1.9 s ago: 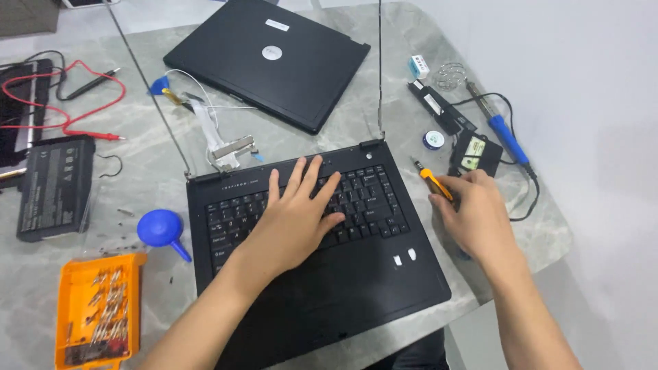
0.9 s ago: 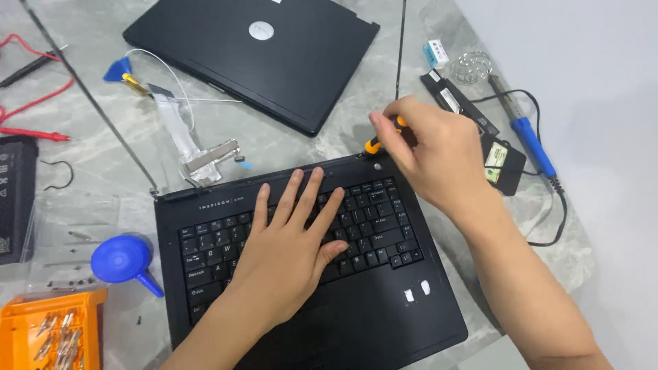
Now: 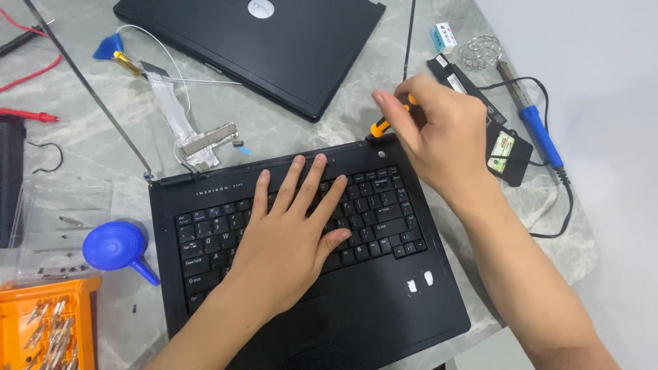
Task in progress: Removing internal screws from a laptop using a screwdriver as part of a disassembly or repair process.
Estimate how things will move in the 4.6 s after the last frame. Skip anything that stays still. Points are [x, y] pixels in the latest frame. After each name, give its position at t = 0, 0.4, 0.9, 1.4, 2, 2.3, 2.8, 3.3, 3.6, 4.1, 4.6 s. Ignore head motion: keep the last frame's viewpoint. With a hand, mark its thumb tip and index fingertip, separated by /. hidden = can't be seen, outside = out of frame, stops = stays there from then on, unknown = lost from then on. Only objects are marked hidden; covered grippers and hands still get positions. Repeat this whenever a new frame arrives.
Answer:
orange and black screwdriver: [391, 118] [382, 124] [378, 120] [372, 124] [377, 123] [376, 115] [378, 123] [361, 113] [284, 130] [273, 113] [388, 97]
right hand: [381, 93]/[399, 107] [368, 99]/[390, 114] [364, 97]/[388, 101] [371, 112]/[374, 108] [366, 97]/[375, 85] [353, 115]/[380, 99] [361, 99]/[382, 99] [357, 123]/[359, 66] [332, 116]/[343, 114] [273, 126]/[271, 119] [381, 92]/[383, 95]

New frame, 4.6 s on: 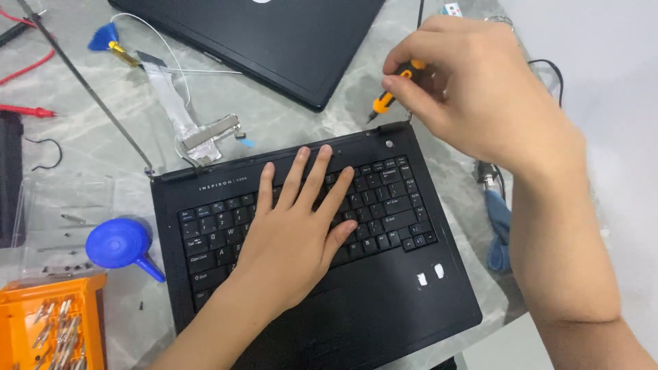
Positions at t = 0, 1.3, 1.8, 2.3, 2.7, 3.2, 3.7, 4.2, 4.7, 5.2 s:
orange and black screwdriver: [397, 84] [391, 104] [391, 110] [385, 114] [387, 114] [390, 106] [393, 109] [387, 114] [392, 101] [388, 115]
right hand: [390, 80]/[393, 83] [358, 95]/[408, 105] [370, 90]/[400, 99] [388, 93]/[387, 84] [394, 97]/[383, 81] [371, 112]/[374, 82] [376, 81]/[402, 82] [388, 88]/[401, 93] [370, 109]/[376, 78] [380, 95]/[388, 72]

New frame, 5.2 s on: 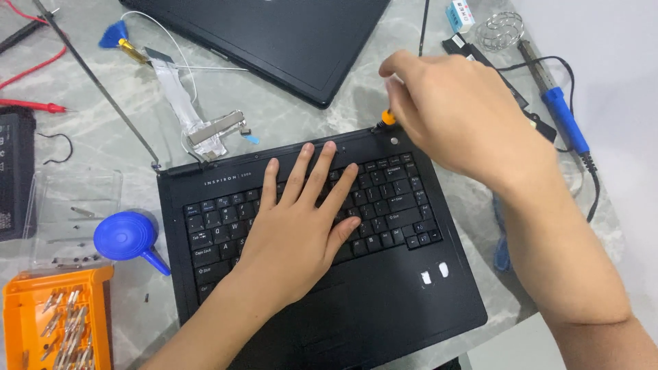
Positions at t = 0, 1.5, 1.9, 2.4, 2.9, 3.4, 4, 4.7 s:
orange and black screwdriver: [393, 111] [389, 110] [391, 115] [382, 109] [397, 110] [400, 103] [402, 99] hidden
right hand: [385, 90]/[393, 68] [380, 91]/[382, 76] [389, 88]/[407, 84] [364, 127]/[360, 95] [392, 124]/[387, 112] [372, 100]/[394, 91] [404, 61]/[385, 38] [371, 127]/[385, 137]

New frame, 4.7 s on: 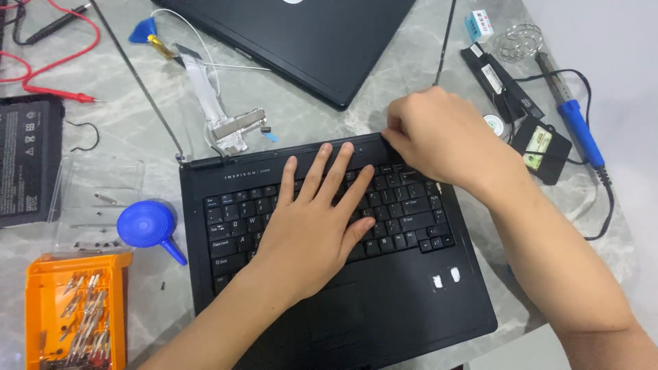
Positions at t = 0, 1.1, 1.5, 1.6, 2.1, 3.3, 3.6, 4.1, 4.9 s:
orange and black screwdriver: hidden hidden hidden [211, 215] [384, 111] [341, 112] [340, 114] [333, 129] [338, 125]
left hand: [372, 219]/[370, 167] [368, 248]/[364, 200] [347, 256]/[368, 221] [371, 248]/[362, 228] [393, 237]/[363, 177] [391, 238]/[360, 179] [391, 237]/[359, 180] [388, 234]/[360, 178] [387, 232]/[361, 178]
right hand: [389, 131]/[401, 141] [163, 291]/[180, 292] [145, 284]/[148, 280] [189, 236]/[167, 234] [346, 99]/[395, 92] [322, 104]/[343, 100] [320, 111]/[348, 103] [332, 119]/[337, 117] [336, 117]/[350, 106]

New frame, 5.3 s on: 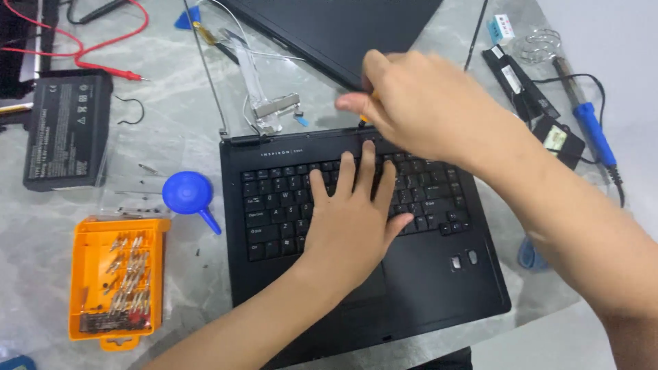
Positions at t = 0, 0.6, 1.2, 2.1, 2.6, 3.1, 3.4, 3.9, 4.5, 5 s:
right hand: [353, 99]/[387, 95] [355, 115]/[365, 93] [349, 97]/[383, 86] [359, 113]/[356, 93] [351, 102]/[379, 96] [369, 98]/[379, 92] [357, 97]/[391, 95] [368, 111]/[371, 97] [373, 101]/[348, 82] [357, 114]/[350, 78]

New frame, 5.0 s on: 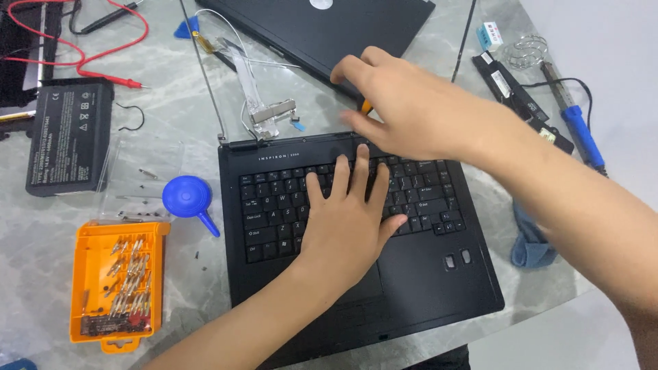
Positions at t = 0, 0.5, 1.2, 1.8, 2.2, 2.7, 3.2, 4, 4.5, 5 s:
orange and black screwdriver: [366, 107] [363, 114] [364, 113] [359, 101] [385, 67] [361, 118] [312, 120] [202, 212] [348, 74] [316, 103]
left hand: [402, 215]/[380, 167] [403, 215]/[380, 167] [401, 215]/[381, 166] [403, 214]/[381, 165] [404, 214]/[382, 166] [405, 215]/[384, 161] [403, 214]/[383, 169] [385, 212]/[386, 171] [404, 212]/[380, 164] [406, 217]/[381, 160]
right hand: [351, 117]/[343, 83] [348, 94]/[372, 94] [344, 93]/[375, 87] [352, 107]/[348, 92] [353, 71]/[376, 79] [347, 127]/[383, 136] [319, 134]/[331, 138] [202, 230]/[185, 218] [322, 56]/[347, 86] [291, 102]/[309, 101]

